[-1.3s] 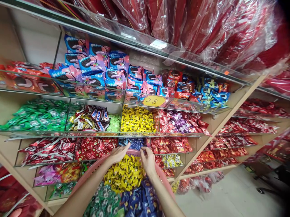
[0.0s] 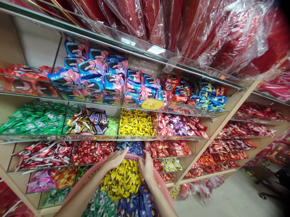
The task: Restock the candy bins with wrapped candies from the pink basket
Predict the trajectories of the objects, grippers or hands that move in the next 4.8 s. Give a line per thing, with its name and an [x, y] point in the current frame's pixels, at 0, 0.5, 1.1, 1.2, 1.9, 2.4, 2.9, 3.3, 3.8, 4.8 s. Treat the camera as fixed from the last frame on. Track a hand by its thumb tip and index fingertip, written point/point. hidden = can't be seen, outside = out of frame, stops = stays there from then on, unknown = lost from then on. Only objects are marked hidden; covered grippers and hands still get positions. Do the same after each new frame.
pink plastic basket of candies: [121, 192] [121, 191] [122, 190] [122, 191] [123, 197] [123, 198] [123, 198] [123, 196] stops
right hand: [142, 158]/[143, 150] [140, 148]/[140, 144] [140, 128]/[141, 130] [141, 128]/[141, 130] [140, 154]/[139, 157] [146, 169]/[144, 173] unknown

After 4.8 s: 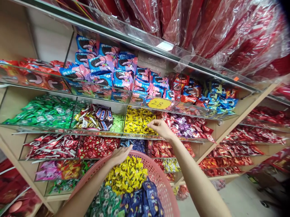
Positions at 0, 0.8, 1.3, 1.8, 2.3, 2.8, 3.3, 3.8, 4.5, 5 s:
right hand: [148, 123]/[149, 127] [145, 173]/[146, 175] [144, 171]/[144, 174] [142, 167]/[141, 167] [151, 132]/[149, 132] [151, 130]/[151, 129] [153, 126]/[152, 127] [158, 124]/[157, 124] [143, 159]/[142, 160] [140, 158]/[138, 159]

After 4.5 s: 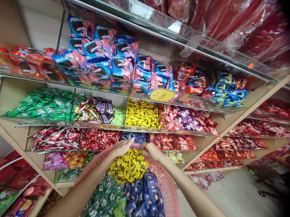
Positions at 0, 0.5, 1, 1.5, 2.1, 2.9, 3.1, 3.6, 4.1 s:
right hand: [145, 151]/[143, 152] [142, 150]/[139, 151] [139, 144]/[138, 145] [154, 145]/[152, 145] [152, 146]/[149, 146] [150, 147]/[148, 147] [148, 142]/[145, 141] [148, 115]/[148, 115] [148, 114]/[148, 114]

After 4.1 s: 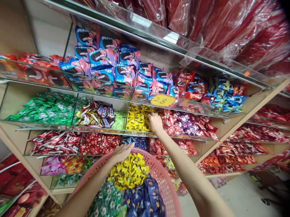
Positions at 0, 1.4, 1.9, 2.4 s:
right hand: [148, 119]/[149, 118] [144, 161]/[144, 163] [144, 160]/[144, 162] [148, 147]/[147, 150]

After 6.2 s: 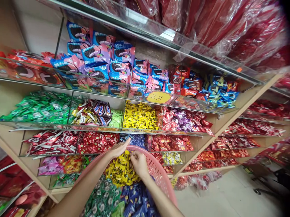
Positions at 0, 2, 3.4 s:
right hand: [131, 155]/[130, 158] [140, 141]/[139, 144] [131, 151]/[129, 155]

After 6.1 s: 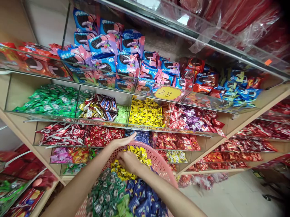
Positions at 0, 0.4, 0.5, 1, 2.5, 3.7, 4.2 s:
pink plastic basket of candies: [128, 183] [128, 183] [128, 182] [129, 180] [130, 184] [132, 190] [132, 191]
left hand: [135, 133]/[137, 139] [136, 134]/[137, 138] [136, 134]/[137, 138] [135, 136]/[135, 138] [148, 116]/[149, 116] [155, 117]/[155, 119] [128, 152]/[126, 157]
right hand: [121, 160]/[118, 161] [114, 158]/[110, 157] [115, 157]/[111, 155] [130, 148]/[130, 148] [149, 144]/[148, 150] [152, 148]/[151, 152] [151, 148]/[150, 152]

